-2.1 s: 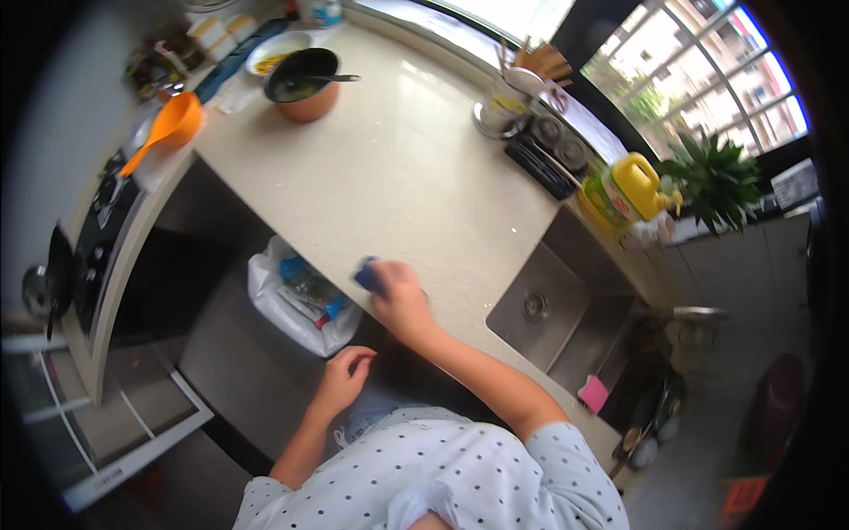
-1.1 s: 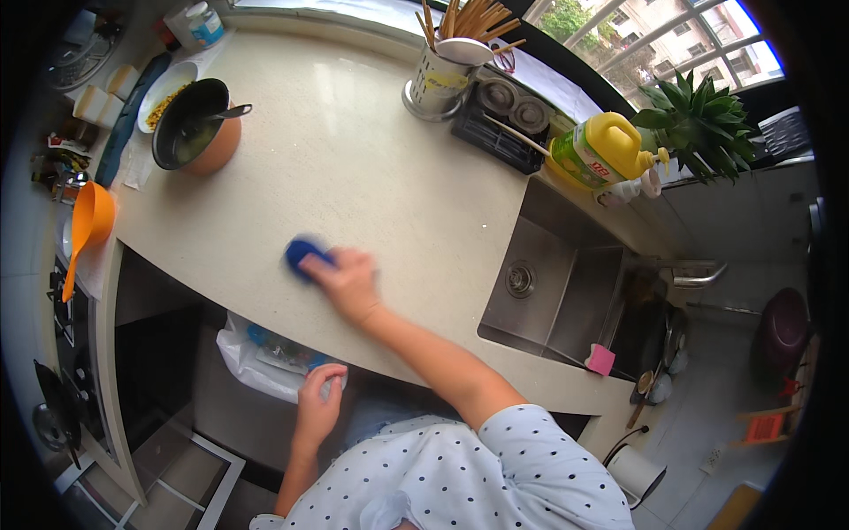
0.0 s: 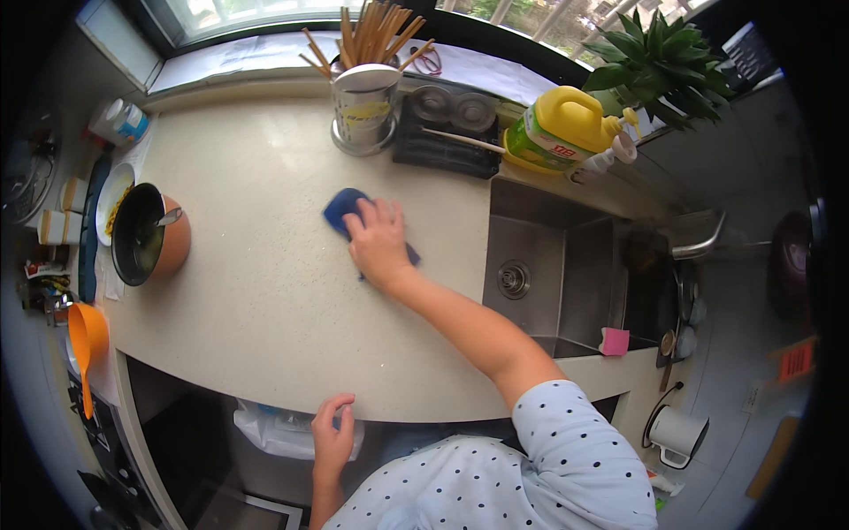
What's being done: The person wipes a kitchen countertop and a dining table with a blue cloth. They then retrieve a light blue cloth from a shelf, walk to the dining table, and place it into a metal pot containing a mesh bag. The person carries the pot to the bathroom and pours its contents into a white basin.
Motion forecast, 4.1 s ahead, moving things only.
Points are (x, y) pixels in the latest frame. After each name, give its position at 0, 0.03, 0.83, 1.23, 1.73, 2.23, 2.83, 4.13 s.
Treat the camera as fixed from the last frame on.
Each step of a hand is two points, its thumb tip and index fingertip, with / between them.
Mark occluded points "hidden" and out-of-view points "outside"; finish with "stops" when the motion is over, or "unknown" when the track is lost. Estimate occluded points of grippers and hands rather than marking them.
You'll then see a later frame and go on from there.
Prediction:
dark blue cloth: (352, 213) (360, 212) (429, 342) (525, 372) (629, 360) (625, 392) (619, 438) (689, 415)
left hand: (347, 408)/(350, 399) (348, 407)/(352, 398) (380, 406)/(386, 399) (437, 429)/(442, 424) (500, 461)/(506, 454) (516, 466)/(520, 460) (573, 440)/(578, 433) (676, 418)/(702, 398)
right hand: (348, 238)/(344, 221) (361, 232)/(360, 216) (446, 360)/(434, 351) (532, 385)/(521, 377) (630, 370)/(631, 356) (621, 396)/(628, 388) (614, 445)/(621, 437) (705, 415)/(699, 387)

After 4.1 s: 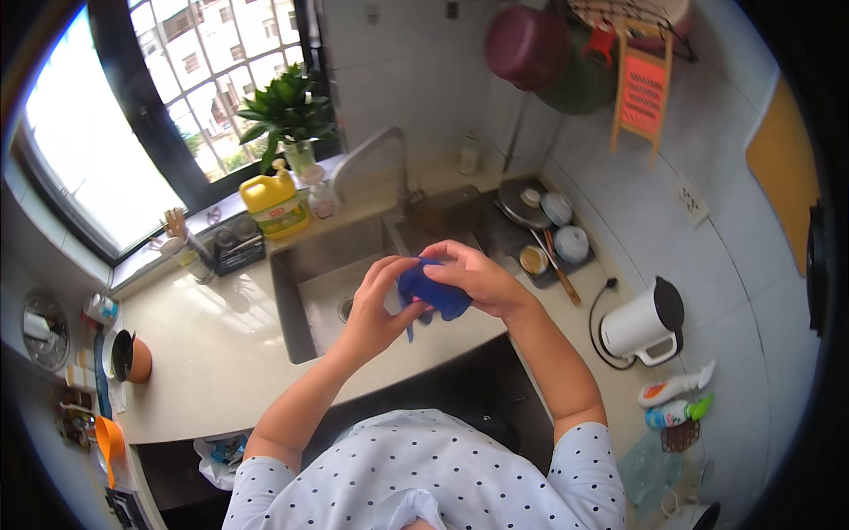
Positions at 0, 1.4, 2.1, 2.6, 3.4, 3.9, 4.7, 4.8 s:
dark blue cloth: (431, 289) (294, 285) (365, 314) (525, 498) outside hidden hidden hidden
left hand: (422, 304)/(414, 262) (217, 264)/(232, 260) (371, 352)/(380, 329) (487, 516)/(497, 514) outside unknown
right hand: (430, 272)/(422, 258) (366, 224)/(362, 236) (345, 318)/(375, 308) (507, 509)/(520, 512) unknown

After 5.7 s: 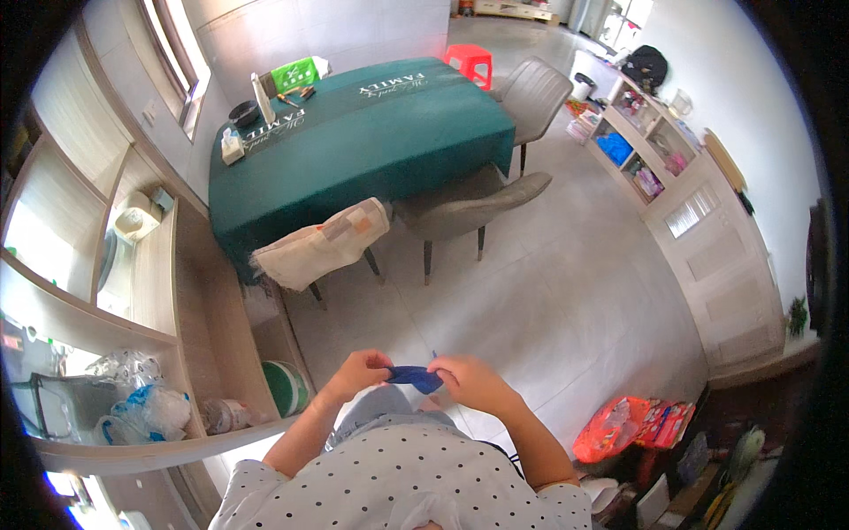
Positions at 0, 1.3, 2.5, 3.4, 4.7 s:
dark blue cloth: (415, 378) (601, 162) (467, 99) (452, 105) (372, 81)
left hand: (388, 374)/(390, 368) (573, 155)/(569, 148) (511, 155)/(506, 155) (487, 141)/(468, 139) (468, 132)/(434, 148)
right hand: (440, 373)/(432, 370) (604, 149)/(602, 159) (474, 106)/(461, 105) (465, 111)/(456, 111) (374, 85)/(368, 84)

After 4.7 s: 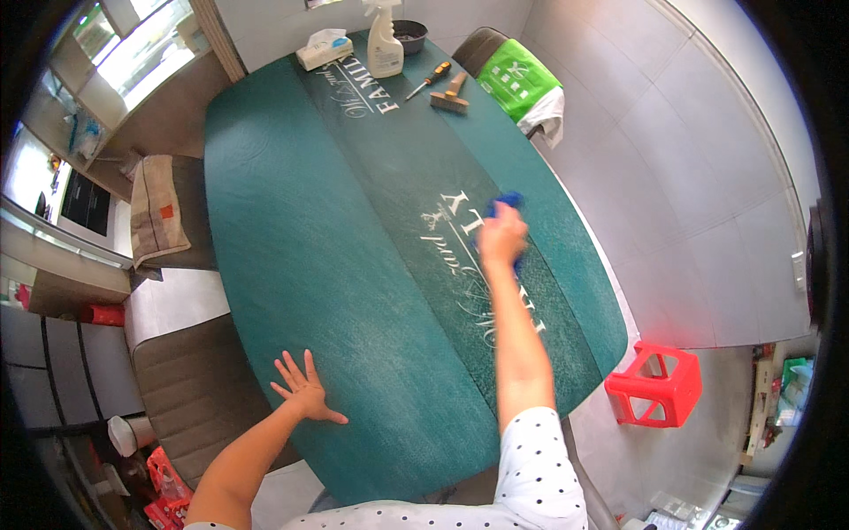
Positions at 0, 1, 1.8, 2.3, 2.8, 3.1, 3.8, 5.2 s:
dark blue cloth: (505, 215) (362, 359) (351, 455) (343, 460) (518, 381) (374, 462) outside (56, 374)
left hand: (348, 422)/(301, 353) (339, 413)/(312, 371) (284, 526)/(286, 524) (276, 508)/(277, 502) (296, 515)/(295, 508) (303, 529)/(304, 525) outside (33, 370)/(37, 363)
right hand: (494, 220)/(498, 207) (374, 383)/(362, 366) (371, 476)/(358, 463) (372, 481)/(349, 472) (495, 397)/(520, 379) (391, 478)/(372, 458) outside (72, 358)/(76, 363)

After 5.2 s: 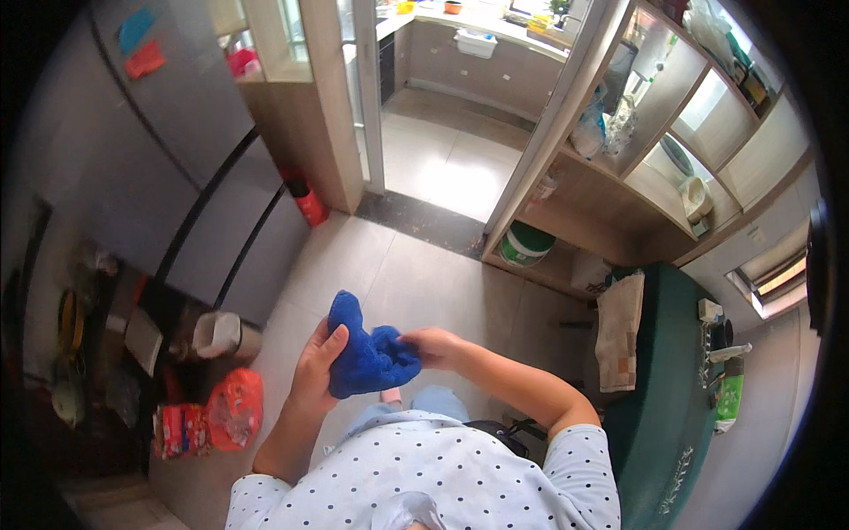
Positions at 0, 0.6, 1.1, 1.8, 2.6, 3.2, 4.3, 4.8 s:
dark blue cloth: (367, 354) (409, 139) (413, 79) (440, 37) (508, 29) (536, 26) (547, 40) (544, 50)
left hand: (334, 325)/(348, 312) (339, 131)/(347, 136) (379, 68)/(384, 71) (443, 42)/(443, 45) (491, 34)/(492, 32) (520, 27)/(520, 28) (530, 41)/(531, 42) (530, 48)/(527, 48)
right hand: (398, 339)/(391, 345) (460, 139)/(448, 143) (452, 97)/(450, 99) (448, 46)/(440, 37) (526, 37)/(528, 37) (553, 34)/(552, 34) (563, 51)/(560, 52) (555, 55)/(557, 59)

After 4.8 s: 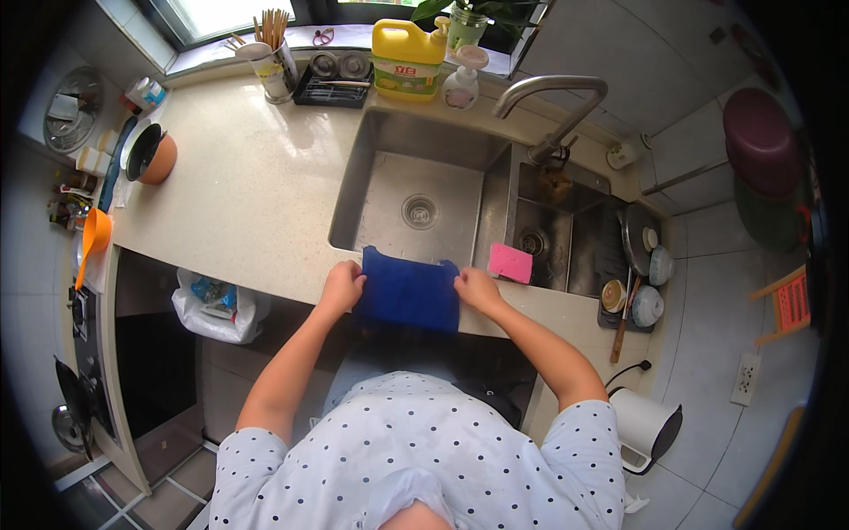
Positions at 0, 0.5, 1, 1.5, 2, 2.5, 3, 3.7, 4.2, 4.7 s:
left hand: (363, 277)/(358, 273) (352, 267)/(351, 274) (355, 288)/(349, 291) (387, 303)/(396, 288) (348, 306)/(353, 300) (331, 328)/(340, 320) (386, 369)/(400, 362) (361, 465)/(362, 462) (382, 486)/(384, 482) outside
right hand: (455, 277)/(463, 282) (470, 283)/(464, 295) (463, 303)/(465, 309) (501, 297)/(501, 296) (537, 291)/(536, 290) (542, 346)/(546, 337) (409, 518)/(420, 520) outside outside outside

